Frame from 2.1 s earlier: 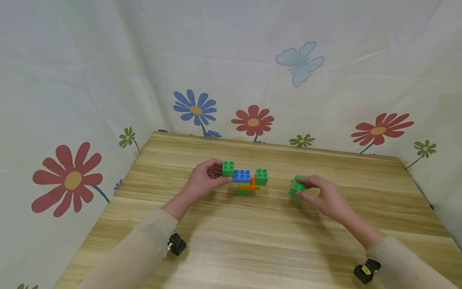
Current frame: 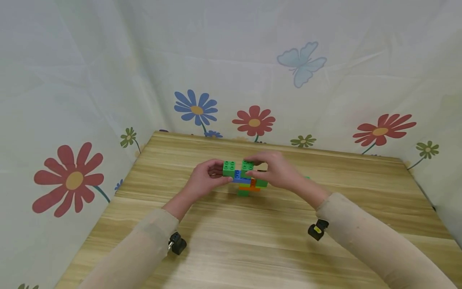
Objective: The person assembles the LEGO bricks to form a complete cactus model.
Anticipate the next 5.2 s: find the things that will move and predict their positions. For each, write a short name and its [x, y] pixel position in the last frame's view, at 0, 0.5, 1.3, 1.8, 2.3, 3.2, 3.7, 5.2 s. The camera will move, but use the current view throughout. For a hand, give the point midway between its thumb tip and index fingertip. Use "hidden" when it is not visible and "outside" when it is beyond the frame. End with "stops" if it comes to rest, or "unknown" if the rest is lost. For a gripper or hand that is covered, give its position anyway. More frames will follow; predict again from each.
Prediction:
green square LEGO brick: [307, 179] [307, 179] [307, 179] [307, 179] [307, 179] [307, 179] [302, 181] [282, 163]
right hand: [241, 168] [240, 170] [239, 170] [240, 170] [240, 171] [284, 170] [291, 176] [276, 161]

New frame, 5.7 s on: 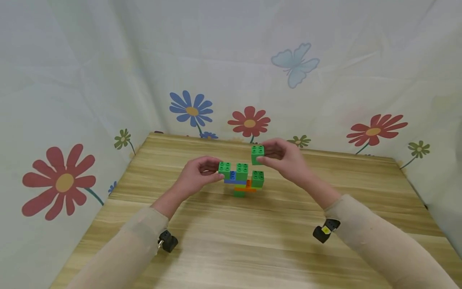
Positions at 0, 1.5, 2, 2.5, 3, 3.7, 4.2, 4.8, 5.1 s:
multicolored LEGO cactus model: [240, 183] [240, 183] [240, 183] [240, 183] [240, 184] [240, 184] [243, 181] [255, 176] [261, 176]
green square LEGO brick: [242, 172] [242, 172] [242, 172] [242, 172] [242, 172] [241, 175] [244, 170] [256, 162] [261, 163]
green square LEGO brick: [258, 154] [242, 161] [243, 162] [243, 161] [243, 162] [243, 162] [245, 156] [256, 148] [262, 151]
left hand: [219, 169] [219, 169] [219, 169] [220, 169] [219, 170] [219, 169] [222, 164] [233, 157] [240, 160]
right hand: [254, 154] [240, 161] [242, 164] [241, 164] [250, 167] [256, 177] [259, 175] [272, 169] [275, 173]

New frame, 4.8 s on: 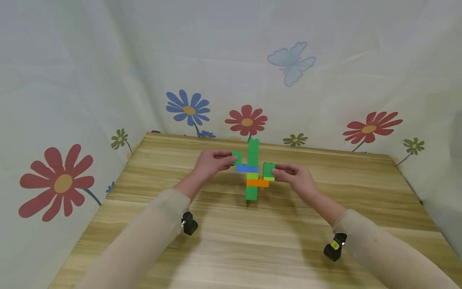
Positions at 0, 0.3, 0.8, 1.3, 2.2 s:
multicolored LEGO cactus model: [253, 174] [258, 175] [260, 178] stops
green square LEGO brick: [253, 161] [258, 162] [260, 165] [260, 168] [259, 169]
green square LEGO brick: [253, 147] [259, 150] [260, 155] [260, 158] [259, 160]
left hand: [230, 155] [237, 158] [239, 165] stops

